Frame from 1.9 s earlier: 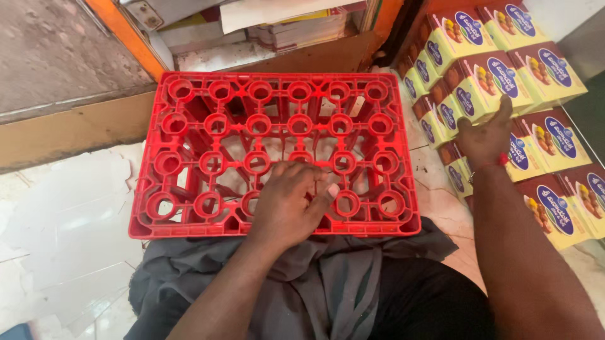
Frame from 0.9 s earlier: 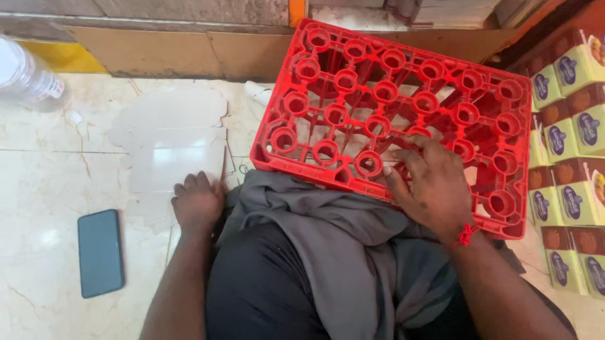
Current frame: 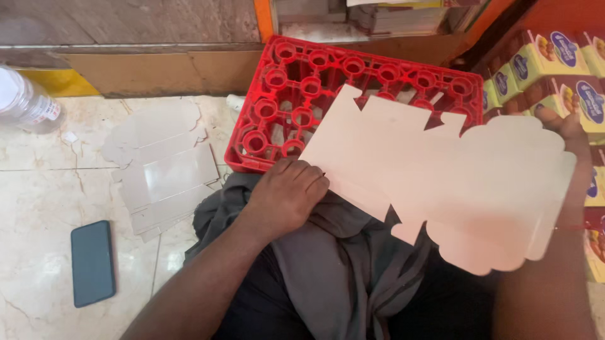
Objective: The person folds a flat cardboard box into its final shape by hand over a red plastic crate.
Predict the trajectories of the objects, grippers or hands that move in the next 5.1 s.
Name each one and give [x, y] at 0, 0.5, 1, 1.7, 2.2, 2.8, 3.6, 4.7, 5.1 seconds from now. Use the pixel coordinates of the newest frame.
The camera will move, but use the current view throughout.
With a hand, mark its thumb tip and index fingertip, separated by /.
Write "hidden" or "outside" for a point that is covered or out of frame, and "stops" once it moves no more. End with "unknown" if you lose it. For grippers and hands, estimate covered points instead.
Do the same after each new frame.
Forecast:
white die-cut cardboard box blank with red and yellow flaps: [435, 179] [394, 124] [400, 105] [394, 110] [393, 108] [389, 103] [378, 108] [396, 105] [397, 108]
left hand: [319, 193]/[324, 179] [328, 164]/[324, 144] [408, 203]/[407, 172] [385, 201]/[384, 194] [383, 184]/[378, 180] [385, 182]/[381, 175] [379, 189]/[368, 185] [366, 182]/[361, 175] [371, 188]/[375, 173]
right hand: [563, 125]/[529, 128] [478, 165]/[480, 143] [408, 179]/[422, 173] [423, 197]/[432, 179] [412, 187]/[420, 182] [409, 182]/[416, 174] [408, 183]/[402, 177] [428, 172]/[432, 166] [405, 186]/[408, 182]

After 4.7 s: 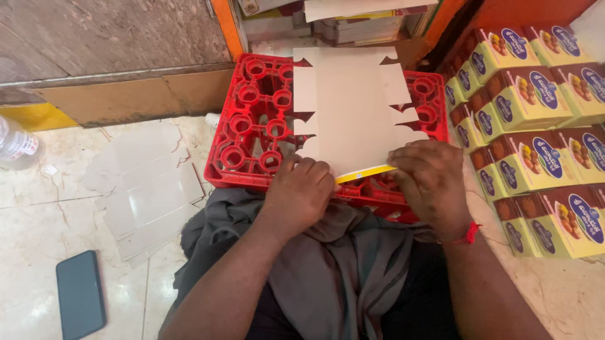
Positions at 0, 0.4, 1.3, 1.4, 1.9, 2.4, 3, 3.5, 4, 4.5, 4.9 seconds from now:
white die-cut cardboard box blank with red and yellow flaps: [352, 111] [353, 114] [364, 116] [364, 116] [343, 117] [294, 148] [295, 151] [293, 150] [284, 150] stops
left hand: [333, 186]/[328, 180] [339, 191]/[341, 177] [335, 181]/[315, 166] [334, 181]/[316, 165] [356, 209]/[338, 199] [346, 223]/[340, 182] [335, 207]/[335, 201] [350, 183]/[336, 163] [324, 178]/[320, 158] [316, 169]/[323, 158] [324, 166]/[321, 155]
right hand: [391, 170]/[392, 165] [372, 186]/[373, 182] [371, 203]/[377, 168] [369, 205]/[373, 170] [379, 194]/[379, 180] [391, 176]/[387, 164] [389, 189]/[385, 182] [370, 183]/[380, 168] [328, 225]/[347, 172] [301, 235]/[322, 170] [339, 223]/[357, 166]

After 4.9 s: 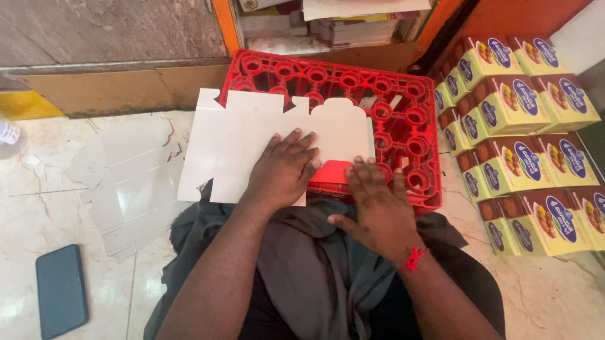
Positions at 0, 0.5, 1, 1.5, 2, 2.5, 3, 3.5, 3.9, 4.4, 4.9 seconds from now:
white die-cut cardboard box blank with red and yellow flaps: [279, 142] [279, 142] [290, 141] [301, 141] [305, 137] [314, 138] [331, 148] [335, 142] [336, 139] [341, 133] [347, 134]
left hand: [318, 162]/[315, 152] [327, 164]/[322, 147] [302, 186]/[305, 180] [320, 172]/[319, 154] [316, 172]/[312, 147] [314, 170]/[319, 148] [316, 166]/[315, 156] [323, 211]/[314, 182] [306, 185]/[308, 182] [319, 167]/[305, 147] [308, 167]/[289, 136]
right hand: [331, 220]/[350, 163] [304, 224]/[320, 176] [330, 201]/[338, 166] [339, 196]/[348, 172] [317, 217]/[331, 170] [328, 197]/[329, 166] [352, 180]/[351, 172] [348, 185]/[368, 188] [349, 187]/[356, 168] [341, 185]/[350, 167] [320, 206]/[328, 165]

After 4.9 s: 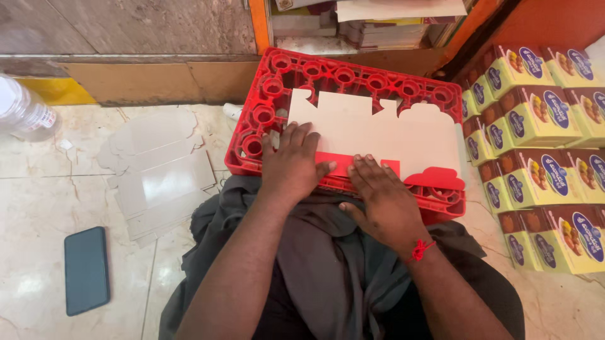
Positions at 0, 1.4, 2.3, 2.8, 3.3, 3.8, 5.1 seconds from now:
white die-cut cardboard box blank with red and yellow flaps: [372, 137] [409, 142] [401, 140] [393, 139] [373, 150] [362, 136] [437, 144]
left hand: [331, 167]/[314, 135] [335, 157]/[336, 148] [346, 169]/[346, 167] [360, 177]/[333, 167] [349, 182]/[334, 154] [352, 177]/[344, 169] [369, 195]/[372, 166]
right hand: [341, 206]/[352, 166] [346, 202]/[362, 159] [371, 171]/[371, 162] [366, 175]/[370, 168] [366, 181]/[379, 186] [349, 206]/[371, 172] [391, 189]/[394, 159]

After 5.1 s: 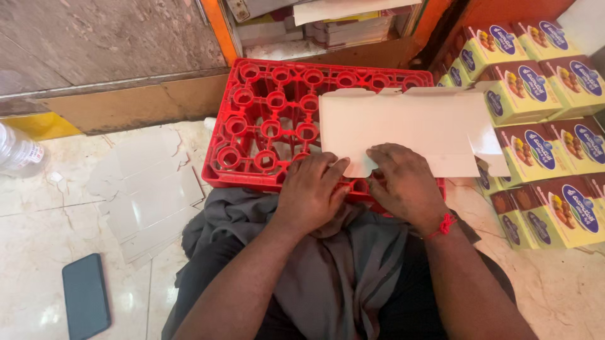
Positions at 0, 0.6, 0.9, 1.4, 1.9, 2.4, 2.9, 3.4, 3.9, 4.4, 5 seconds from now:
white die-cut cardboard box blank with red and yellow flaps: [406, 132] [402, 152] [388, 135] [386, 129] [383, 125] [379, 123] [380, 131] [380, 139] [376, 140] [369, 134] [361, 131]
left hand: [347, 190]/[346, 161] [335, 170]/[333, 156] [334, 165]/[328, 163] [327, 159]/[323, 152] [320, 169]/[320, 159] [318, 167]/[321, 157] [315, 165]/[315, 149] [332, 173]/[332, 158] [354, 206]/[335, 154] [360, 200]/[344, 155] [362, 200]/[348, 159]
right hand: [369, 181]/[369, 152] [360, 170]/[360, 164] [342, 188]/[343, 167] [319, 209]/[339, 157] [332, 199]/[361, 153] [320, 201]/[332, 156] [370, 190]/[373, 156] [370, 166]/[371, 151] [356, 198]/[360, 157] [359, 195]/[362, 155] [368, 198]/[374, 149]

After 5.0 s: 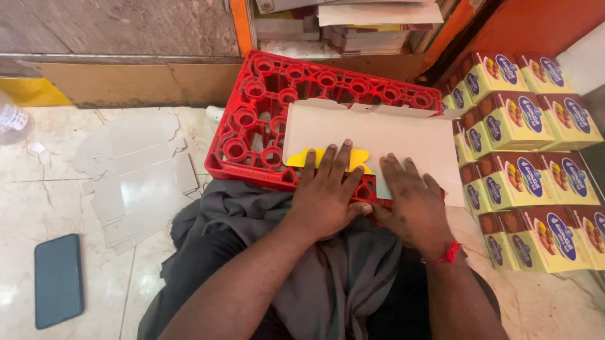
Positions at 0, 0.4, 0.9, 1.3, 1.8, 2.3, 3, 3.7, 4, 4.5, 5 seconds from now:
white die-cut cardboard box blank with red and yellow flaps: [373, 142] [369, 144] [367, 139] [358, 138] [356, 139] [349, 135] [323, 141] [325, 142] [323, 137] [315, 138] [365, 127]
left hand: [369, 210]/[359, 168] [360, 198]/[355, 172] [356, 192]/[353, 173] [352, 198]/[344, 166] [348, 194]/[345, 163] [350, 191]/[339, 159] [365, 211]/[362, 173] [366, 210]/[362, 175] [359, 193]/[360, 167] [258, 122]/[223, 106] [339, 183]/[335, 156]
right hand: [373, 208]/[384, 161] [402, 198]/[401, 182] [401, 166]/[407, 156] [368, 195]/[379, 165] [361, 198]/[363, 167] [382, 194]/[394, 163] [405, 211]/[398, 184] [400, 192]/[398, 181] [405, 176]/[405, 174] [362, 209]/[372, 199] [360, 203]/[372, 175]

